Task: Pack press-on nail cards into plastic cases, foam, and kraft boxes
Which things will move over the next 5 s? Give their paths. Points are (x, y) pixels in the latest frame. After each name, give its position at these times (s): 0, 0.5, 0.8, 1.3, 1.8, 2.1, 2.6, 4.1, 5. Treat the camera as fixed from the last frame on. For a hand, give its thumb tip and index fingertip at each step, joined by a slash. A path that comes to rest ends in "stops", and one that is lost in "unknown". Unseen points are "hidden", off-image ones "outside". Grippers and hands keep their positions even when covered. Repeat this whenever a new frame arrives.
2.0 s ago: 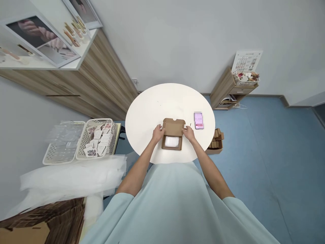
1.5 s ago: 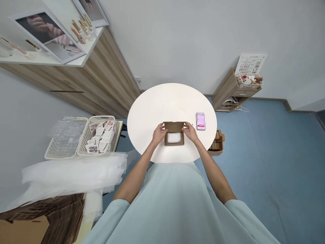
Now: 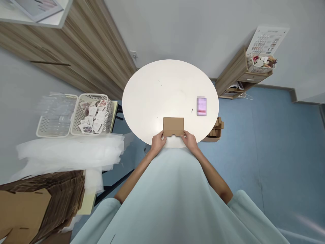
small kraft cardboard box: (174, 127) (174, 125) (174, 126) (175, 132) (175, 133) (175, 132) (175, 131) (190, 172) (232, 165)
left hand: (165, 136)/(166, 131) (164, 134)/(165, 130) (165, 133)/(165, 128) (163, 131)/(162, 130) (166, 134)/(164, 130) (167, 134)/(165, 130) (167, 134)/(165, 131) (180, 179)/(178, 169) (227, 170)/(218, 162)
right hand: (182, 136)/(180, 131) (184, 134)/(182, 130) (183, 133)/(182, 128) (186, 131)/(185, 133) (186, 132)/(186, 129) (186, 132)/(185, 128) (185, 129)/(184, 127) (200, 185)/(201, 178) (245, 176)/(240, 173)

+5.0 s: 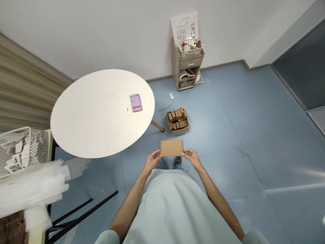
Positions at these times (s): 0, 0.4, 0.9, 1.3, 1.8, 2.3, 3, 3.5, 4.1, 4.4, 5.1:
small kraft cardboard box: (172, 148) (176, 134) (183, 116) (184, 112) (183, 104) (181, 102) (179, 101) (181, 103) (182, 107) (183, 107) (178, 103)
left hand: (163, 154)/(162, 150) (169, 138)/(167, 138) (178, 118)/(176, 119) (182, 116)/(180, 117) (184, 116)/(183, 117) (183, 121)/(182, 122) (182, 122)/(182, 123) (182, 122)/(181, 123) (182, 123)/(181, 125) (182, 124)/(182, 125) (183, 127)/(182, 128)
right hand: (181, 153)/(184, 152) (182, 139)/(185, 138) (185, 118)/(190, 111) (185, 108)/(185, 105) (183, 106)/(184, 102) (182, 103)/(183, 99) (179, 103)/(181, 100) (183, 104)/(184, 101) (184, 107)/(185, 103) (184, 108)/(185, 104) (178, 104)/(180, 102)

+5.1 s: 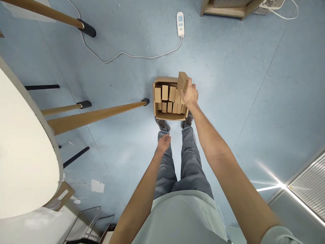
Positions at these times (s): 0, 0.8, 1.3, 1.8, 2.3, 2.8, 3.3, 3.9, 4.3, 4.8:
small kraft cardboard box: (183, 82) (183, 110) (185, 115) (186, 113) (186, 112) (186, 113) (186, 113) (186, 113) hidden hidden
left hand: (171, 137)/(170, 135) (172, 136)/(172, 134) (174, 133)/(174, 132) (173, 132)/(173, 130) (173, 132)/(173, 130) (171, 133)/(171, 132) (174, 138)/(170, 135) (171, 232)/(170, 196) outside outside
right hand: (180, 85)/(187, 78) (186, 118)/(191, 108) (185, 119)/(189, 112) (185, 118)/(190, 112) (185, 115)/(189, 109) (187, 117)/(191, 113) (197, 135)/(199, 131) (216, 186)/(212, 178) outside unknown

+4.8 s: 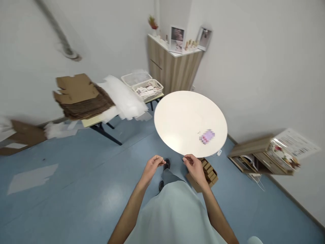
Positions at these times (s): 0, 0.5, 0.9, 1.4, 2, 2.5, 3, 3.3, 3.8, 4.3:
white card of purple press-on nails: hidden hidden hidden hidden (139, 89) (139, 88) (150, 82) (155, 84) (155, 88) (155, 88)
left hand: (163, 157)/(163, 163) (129, 117)/(122, 127) (129, 96)/(126, 105) (132, 86)/(132, 89) (139, 93)/(137, 90) (137, 88)/(136, 90) (149, 76)/(150, 82) (155, 76)/(155, 83) (155, 81)/(155, 87) (154, 83)/(154, 93)
right hand: (184, 158)/(183, 159) (150, 118)/(151, 121) (146, 99)/(146, 103) (144, 84)/(146, 89) (144, 83)/(146, 89) (150, 82)/(152, 87) (157, 85)/(157, 90) stops

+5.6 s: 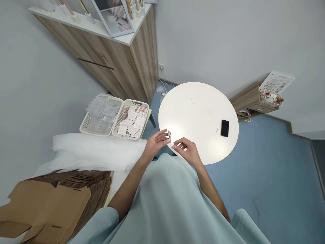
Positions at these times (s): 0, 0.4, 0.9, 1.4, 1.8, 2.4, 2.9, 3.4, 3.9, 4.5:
white card of purple press-on nails: (170, 139) (170, 137) (168, 139) (173, 147) (172, 146) (174, 143) (171, 137) stops
left hand: (171, 139)/(169, 130) (166, 138)/(163, 136) (163, 140)/(160, 138) (170, 147)/(169, 146) (172, 149)/(168, 147) (170, 144)/(167, 142) (158, 143)/(156, 141) (151, 142)/(150, 140) (120, 130)/(120, 127) (112, 124)/(104, 118)
right hand: (173, 146)/(173, 145) (176, 142)/(176, 145) (174, 149)/(174, 140) (168, 158)/(169, 139) (169, 153)/(170, 138) (171, 149)/(172, 136) (170, 142)/(171, 134) (169, 141)/(171, 132) (161, 138)/(165, 128) (155, 142)/(160, 132)

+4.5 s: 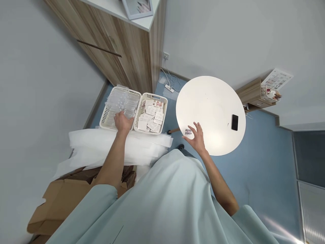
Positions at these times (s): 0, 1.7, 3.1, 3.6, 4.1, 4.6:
clear plastic case: (121, 113) (208, 124) (229, 136) (220, 139) (214, 140) (220, 141)
left hand: (134, 118)/(125, 112) (206, 127)/(204, 122) (230, 137)/(223, 130) (219, 135)/(215, 135) (217, 142)/(210, 133) (220, 143)/(215, 132)
right hand: (183, 136)/(187, 126) (231, 130)/(234, 122) (234, 136)/(230, 137) (222, 141)/(219, 138) (214, 146)/(211, 138) (225, 144)/(218, 139)

